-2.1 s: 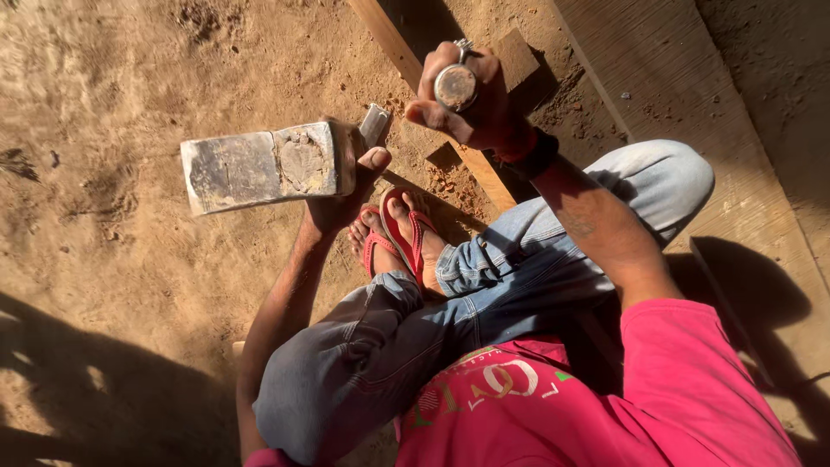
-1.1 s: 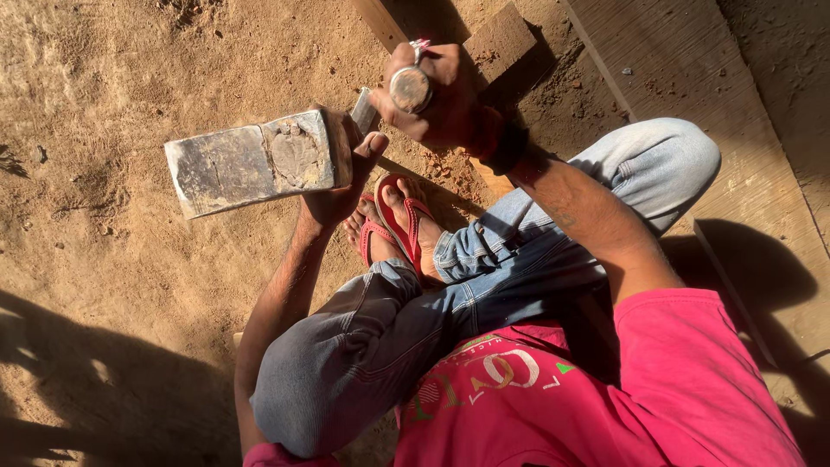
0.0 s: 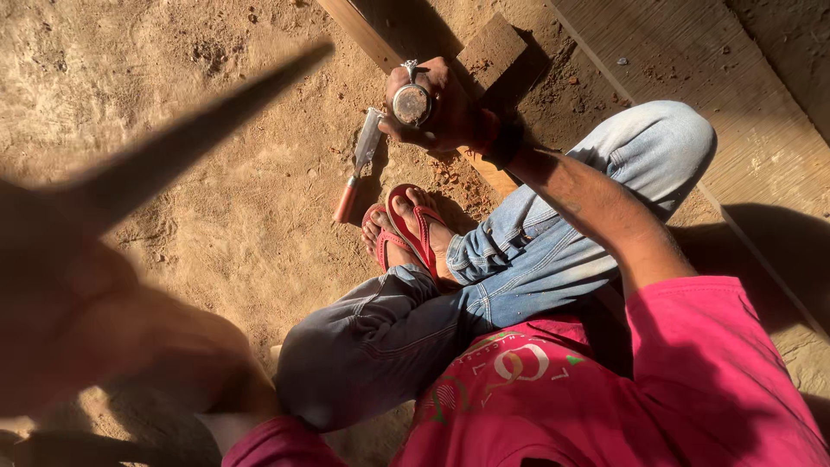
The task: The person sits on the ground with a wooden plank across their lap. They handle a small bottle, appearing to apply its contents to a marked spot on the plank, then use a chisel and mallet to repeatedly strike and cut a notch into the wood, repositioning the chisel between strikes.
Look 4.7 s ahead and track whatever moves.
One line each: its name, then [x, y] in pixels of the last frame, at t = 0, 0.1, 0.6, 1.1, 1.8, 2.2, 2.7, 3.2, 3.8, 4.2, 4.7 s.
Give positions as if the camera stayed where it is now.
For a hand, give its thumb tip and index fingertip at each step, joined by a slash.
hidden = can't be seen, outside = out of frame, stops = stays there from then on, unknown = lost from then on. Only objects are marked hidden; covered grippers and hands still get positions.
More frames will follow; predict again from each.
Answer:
steel adze with wooden handle: [300, 154] [305, 141] [39, 251] [72, 241] [56, 254] [339, 146] [300, 200] [304, 192] [294, 189] [296, 190] [299, 197]
chisel with metal-ringed dark handle: [412, 105] [426, 108] [420, 125] [423, 134] [424, 136] [436, 131] [334, 8] [361, 50] [421, 59] [432, 78] [431, 78]
right hand: [383, 130]/[406, 125] [391, 124]/[412, 118] [395, 143]/[410, 126] [401, 154]/[419, 142] [400, 154]/[415, 141] [402, 165]/[407, 148] [303, 8]/outside [338, 83]/[356, 61] [423, 92]/[412, 64] [392, 104]/[411, 94] [391, 105]/[412, 96]

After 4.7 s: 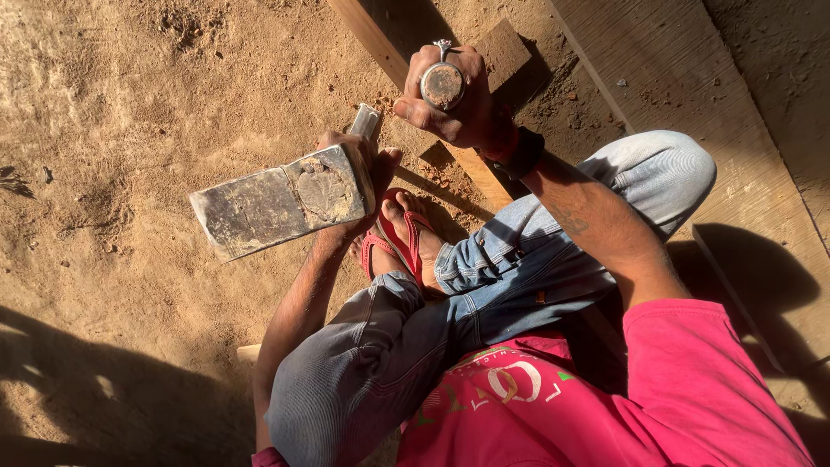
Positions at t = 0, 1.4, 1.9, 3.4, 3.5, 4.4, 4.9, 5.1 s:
steel adze with wooden handle: [288, 200] [73, 346] [309, 125] [288, 144] [127, 191] outside [247, 152] [249, 168]
chisel with metal-ringed dark handle: [442, 87] [419, 104] [424, 132] [465, 183] [446, 160] [410, 122] [441, 153] [365, 31]
left hand: [398, 157]/[369, 166] [110, 283]/[139, 255] [344, 179]/[327, 174] [331, 178]/[340, 148] [228, 218]/[237, 159] outside [343, 180]/[330, 176] [362, 164]/[354, 156]
right hand: [398, 111]/[420, 103] [392, 132]/[414, 124] [398, 148]/[417, 132] [415, 174]/[430, 160] [412, 171]/[428, 158] [386, 148]/[406, 131] [407, 163]/[430, 150] [360, 70]/[385, 60]

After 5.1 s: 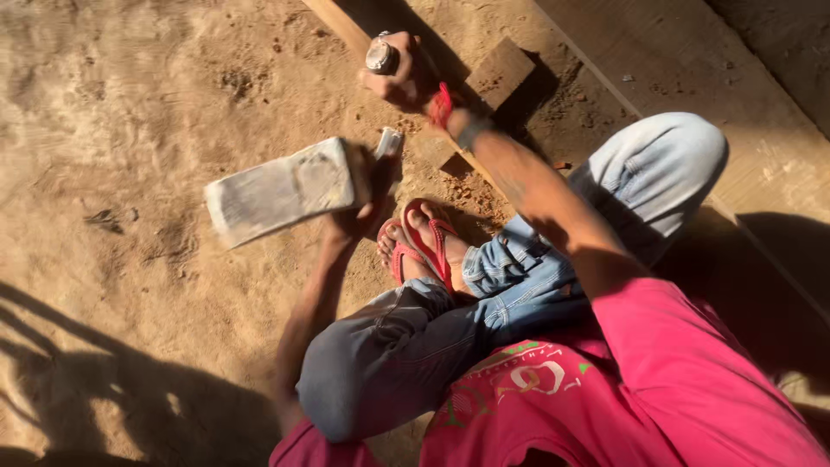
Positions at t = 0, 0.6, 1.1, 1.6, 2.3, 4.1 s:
steel adze with wooden handle: [292, 189] [314, 205] [348, 175] [358, 192] [324, 228] [150, 100]
chisel with metal-ringed dark handle: [381, 60] [373, 33] [379, 33] [419, 38] [446, 61] [424, 106]
left hand: [390, 180]/[382, 173] [404, 162]/[394, 157] [427, 151]/[410, 154] [442, 156]/[420, 162] [422, 172]/[393, 187] [294, 178]/[251, 136]
right hand: [379, 93]/[400, 82] [352, 64]/[370, 56] [344, 56]/[360, 48] [408, 74]/[425, 64] [451, 75]/[424, 71] [397, 116]/[419, 110]

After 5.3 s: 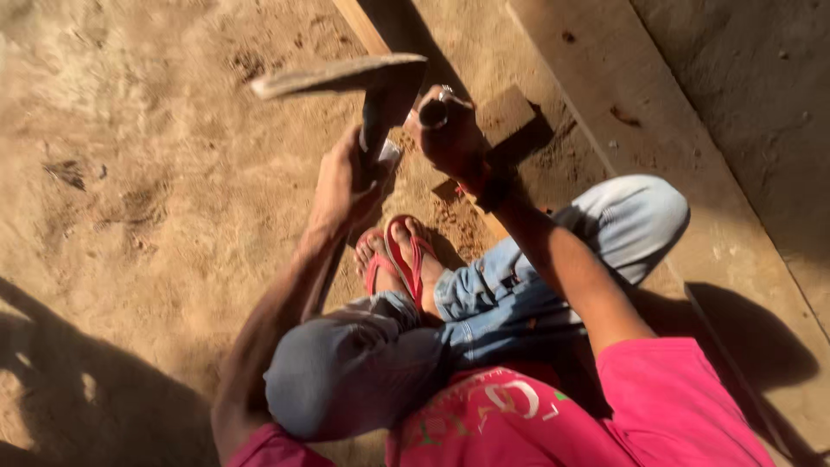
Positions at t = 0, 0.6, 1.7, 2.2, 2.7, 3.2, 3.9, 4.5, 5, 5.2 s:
steel adze with wooden handle: [366, 97] [170, 36] [319, 152] [337, 165] [330, 202] [351, 207] [290, 223] [290, 217] [287, 216] [284, 215]
chisel with metal-ringed dark handle: [433, 114] [437, 115] [451, 120] [484, 193] [504, 220] [563, 156] [501, 162] [509, 219] [516, 164] [516, 146]
left hand: [377, 160]/[368, 138] [285, 75]/[252, 32] [397, 146]/[398, 136] [407, 161]/[418, 135] [404, 187]/[409, 170] [419, 180]/[409, 176] [391, 180]/[366, 198] [390, 173]/[368, 195] [380, 174]/[355, 188] [375, 177]/[350, 181]
right hand: [467, 79]/[467, 89] [413, 126]/[431, 131] [430, 127]/[454, 149] [477, 199]/[494, 199] [511, 253]/[512, 216] [540, 206]/[551, 160] [524, 230]/[518, 200] [512, 251]/[520, 231] [534, 203]/[549, 167] [516, 168]/[508, 131]

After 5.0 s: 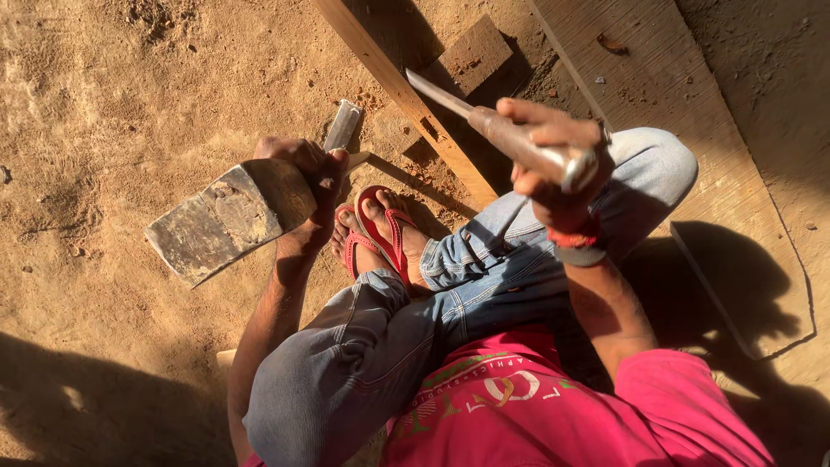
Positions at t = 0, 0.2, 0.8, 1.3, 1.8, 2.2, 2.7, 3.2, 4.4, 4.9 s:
steel adze with wooden handle: [236, 218] [232, 218] [231, 216] [237, 230] [297, 124] outside [296, 89] outside [226, 161] [274, 149]
chisel with metal-ringed dark handle: [499, 128] [499, 109] [463, 88] [404, 111] [395, 111] [382, 88] [398, 107] [376, 98] outside outside
left hand: [340, 151]/[312, 171] [334, 155]/[304, 164] [337, 153]/[307, 168] [352, 179]/[331, 172] [318, 170]/[305, 152] outside [329, 178]/[311, 160] outside [337, 134]/[339, 137] [375, 152]/[376, 132]
right hand: [524, 176]/[539, 128] [502, 140]/[488, 89] [420, 110]/[444, 102] [380, 129]/[400, 118] [366, 129]/[385, 113] [351, 115]/[373, 94] [377, 128]/[399, 108] [351, 122]/[371, 102] [295, 17]/[312, 3] outside

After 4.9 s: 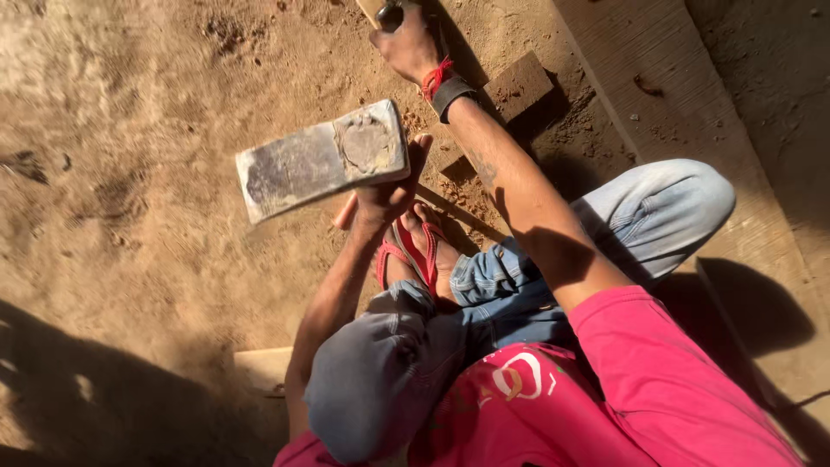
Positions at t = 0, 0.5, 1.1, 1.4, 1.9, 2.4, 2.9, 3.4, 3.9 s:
steel adze with wooden handle: [327, 160] [339, 162] [300, 170] [304, 170] [291, 200] [358, 133] [316, 148] [236, 176] [292, 161]
chisel with metal-ringed dark handle: [389, 17] [401, 42] [508, 99] [501, 92] [442, 152] [456, 133] [437, 133] [441, 128] [434, 129]
left hand: [418, 169]/[423, 151] [423, 167]/[430, 152] [423, 165]/[395, 152] [426, 166]/[399, 157] [401, 177]/[380, 165] [372, 196]/[361, 178] [89, 324]/[47, 273] [318, 204]/[326, 176] [342, 187]/[343, 151]
right hand: [355, 22]/outside [363, 56]/[382, 20] [465, 120]/[485, 113] [464, 107]/[477, 111] [410, 143]/[435, 134] [423, 155]/[448, 118] [409, 148]/[430, 121] [415, 150]/[435, 133] [415, 145]/[427, 127]

